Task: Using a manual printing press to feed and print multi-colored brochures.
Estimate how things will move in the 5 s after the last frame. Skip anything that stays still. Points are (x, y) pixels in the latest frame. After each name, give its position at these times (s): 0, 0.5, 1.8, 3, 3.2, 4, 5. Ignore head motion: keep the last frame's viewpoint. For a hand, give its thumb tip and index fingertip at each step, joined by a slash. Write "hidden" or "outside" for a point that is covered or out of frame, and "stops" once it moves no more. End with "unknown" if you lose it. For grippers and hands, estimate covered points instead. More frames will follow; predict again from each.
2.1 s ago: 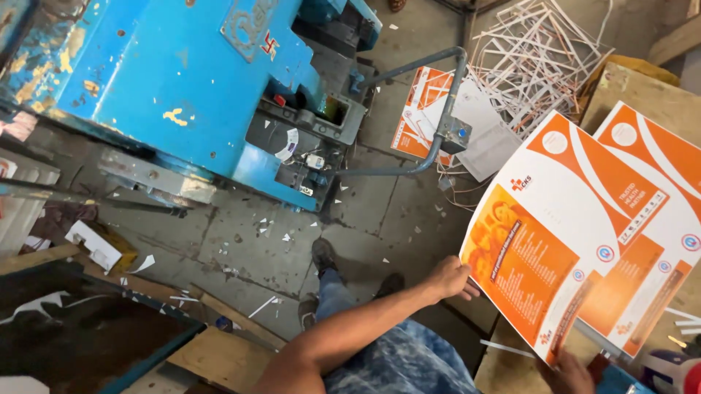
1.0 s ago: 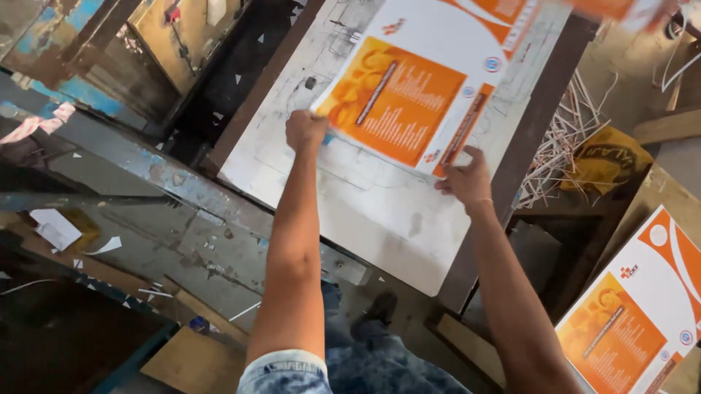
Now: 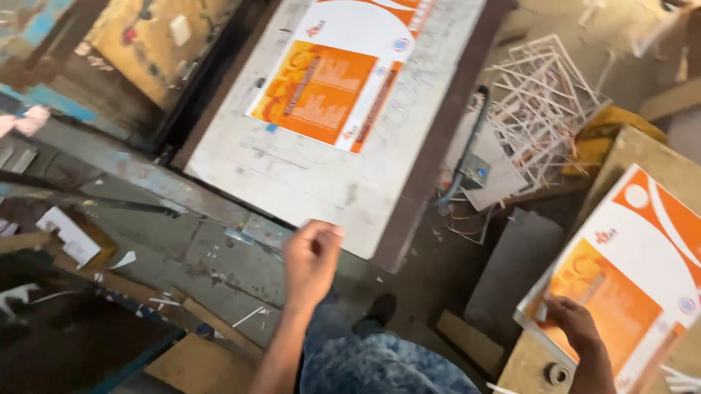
orange and white brochure sheet: (624, 276) (655, 281) (623, 159) (308, 43) stops
orange and white brochure sheet: hidden (610, 291) (610, 291) (610, 291) (610, 291) (652, 301) (626, 297)
left hand: (339, 229)/(338, 237) (492, 292)/(490, 288) (511, 182)/(510, 182) (212, 154)/(213, 157) (223, 192)/(230, 189) (443, 280)/(439, 281) (508, 299)/(513, 299)
right hand: (549, 302)/(545, 305) (582, 296)/(579, 294) (515, 274)/(522, 255) (542, 271)/(556, 284) (528, 306)/(541, 319) (522, 293)/(526, 300) (578, 369)/(572, 358)

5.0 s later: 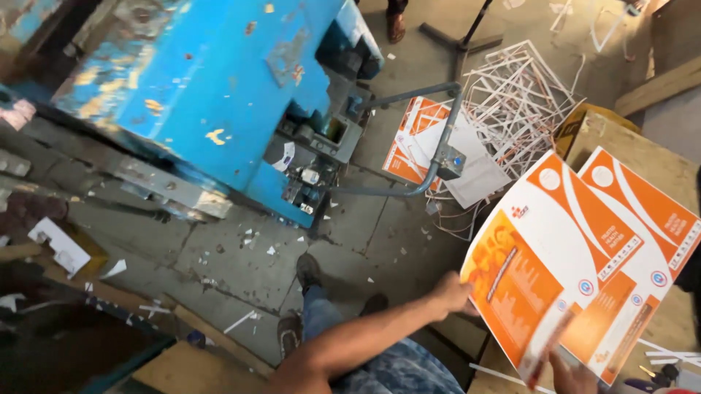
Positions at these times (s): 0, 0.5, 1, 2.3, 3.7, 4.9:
orange and white brochure sheet: (545, 257) (466, 68) (285, 51) (222, 40) (222, 40) hidden
orange and white brochure sheet: (635, 257) (635, 257) (635, 257) (584, 254) (527, 128) (281, 46)
left hand: (476, 288)/(482, 288) (364, 138)/(376, 136) (252, 125)/(246, 130) (385, 260)/(384, 261) (427, 157)/(425, 171) (153, 153)/(155, 154)
right hand: (547, 353)/(543, 344) (456, 226)/(456, 212) (343, 140)/(358, 127) (505, 277)/(503, 286) (466, 251)/(466, 237) (491, 211)/(498, 217)

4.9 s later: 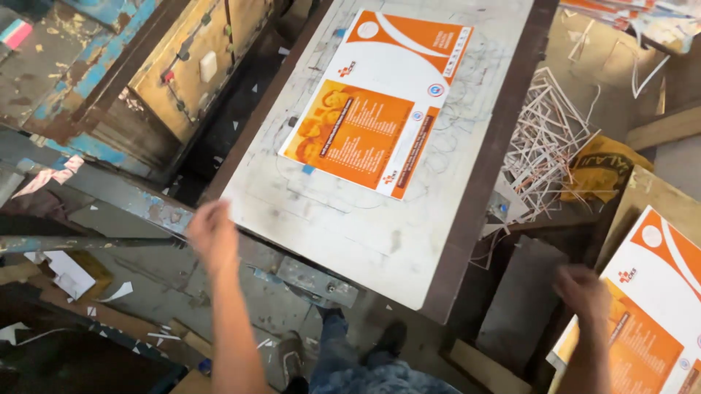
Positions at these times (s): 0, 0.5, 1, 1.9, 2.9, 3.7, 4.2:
orange and white brochure sheet: (646, 312) (639, 316) (674, 330) (610, 325) (349, 83) (398, 89) (398, 89)
orange and white brochure sheet: hidden hidden (639, 311) (639, 311) (639, 311) (639, 311) (607, 296)
left hand: (230, 204)/(230, 203) (384, 297)/(381, 295) (507, 344)/(502, 338) (511, 317)/(510, 324) (292, 148)/(284, 153) (266, 233)/(267, 233) (459, 316)/(456, 317)
right hand: (557, 270)/(560, 274) (560, 332)/(555, 336) (597, 337)/(590, 337) outside (399, 177)/(416, 164) (541, 325)/(549, 333) (547, 320)/(544, 325)

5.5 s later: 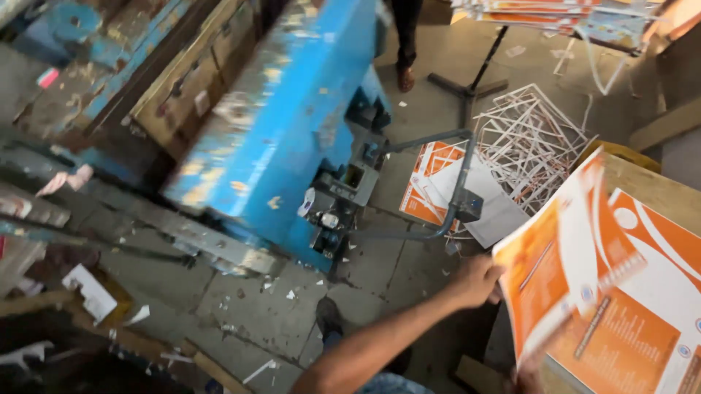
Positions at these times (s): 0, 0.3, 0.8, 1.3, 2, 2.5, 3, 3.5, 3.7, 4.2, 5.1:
orange and white brochure sheet: (564, 257) (495, 84) (298, 85) (262, 85) (262, 85) (262, 85) (262, 85) (262, 85) (262, 85) (262, 85) hidden
orange and white brochure sheet: (641, 301) (641, 301) (641, 301) (641, 301) (622, 299) (617, 300) (570, 306) (552, 154) (414, 68) (302, 91) (272, 85)
orange and white brochure sheet: hidden hidden hidden hidden hidden (648, 308) (648, 308) (648, 308) (648, 308) (648, 308) (609, 290)
left hand: (502, 270)/(500, 282) (386, 155)/(398, 148) (279, 158)/(273, 163) (204, 194)/(201, 197) (389, 301)/(385, 303) (539, 358)/(535, 336) (483, 324)/(489, 330) (446, 194)/(458, 197) (312, 131)/(327, 133) (270, 159)/(262, 165) (239, 226)/(244, 225)
right hand: (512, 369)/(513, 367) (471, 234)/(469, 222) (365, 173)/(382, 160) (522, 261)/(532, 268) (529, 317)/(526, 321) (544, 322)/(545, 327) outside (487, 278)/(479, 259) (429, 209)/(418, 200) (350, 177)/(367, 165) (521, 317)/(516, 317)

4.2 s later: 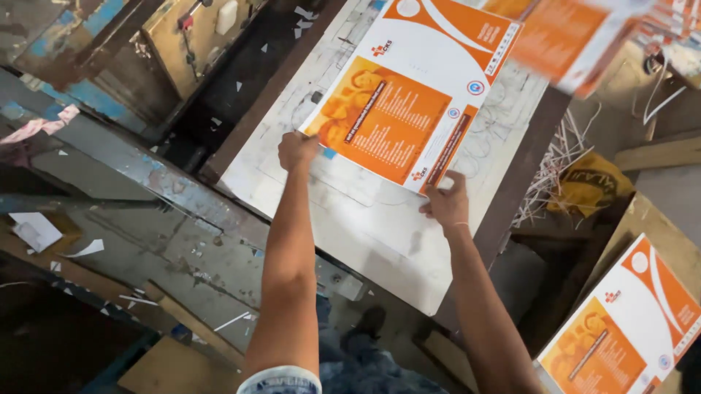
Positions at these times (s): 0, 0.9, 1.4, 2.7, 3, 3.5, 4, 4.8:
orange and white brochure sheet: (633, 328) (622, 315) (653, 330) (639, 347) outside (398, 75) (425, 82) (425, 82)
left hand: (318, 137)/(304, 141) (357, 281)/(362, 279) (522, 352)/(517, 345) (571, 312)/(569, 317) (492, 202)/(499, 199) (303, 125)/(297, 130) (259, 147)/(258, 151) (505, 352)/(500, 351)
right hand: (427, 187)/(444, 174) (547, 334)/(539, 332) (591, 338)/(584, 337) outside/(525, 383) (549, 278)/(536, 263) (435, 162)/(452, 148) (553, 274)/(555, 273) (558, 328)/(556, 337)

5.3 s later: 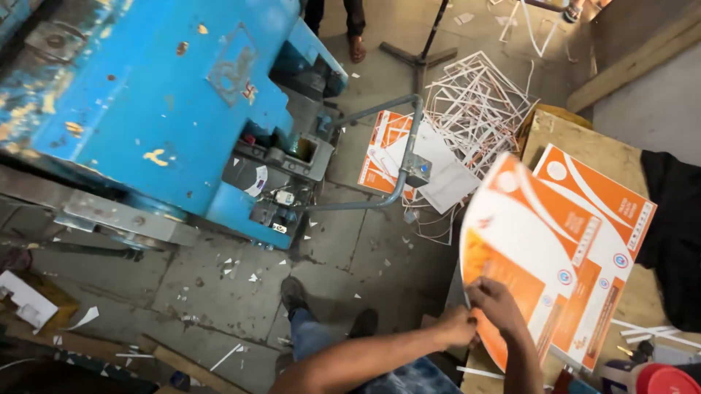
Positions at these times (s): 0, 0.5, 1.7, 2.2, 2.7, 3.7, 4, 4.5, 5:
orange and white brochure sheet: (526, 257) (513, 255) (255, 70) (169, 59) (169, 59) (169, 59) (169, 59) (169, 59) hidden
orange and white brochure sheet: (600, 252) (600, 252) (600, 252) (600, 252) (600, 252) (563, 253) (525, 259) (511, 175) (317, 60)
left hand: (477, 327)/(475, 325) (440, 285)/(444, 288) (218, 143)/(211, 149) (57, 145)/(56, 145) (228, 315)/(225, 300) (415, 314)/(408, 314) (482, 329)/(479, 314) (429, 205)/(432, 210) (212, 132)/(217, 135)
right hand: (480, 291)/(476, 297) (502, 360)/(495, 347) (304, 157)/(324, 142) (439, 214)/(444, 207) (479, 278)/(490, 285) (504, 275)/(499, 276) (486, 290)/(481, 290) (468, 300)/(463, 303) (308, 162)/(315, 155)

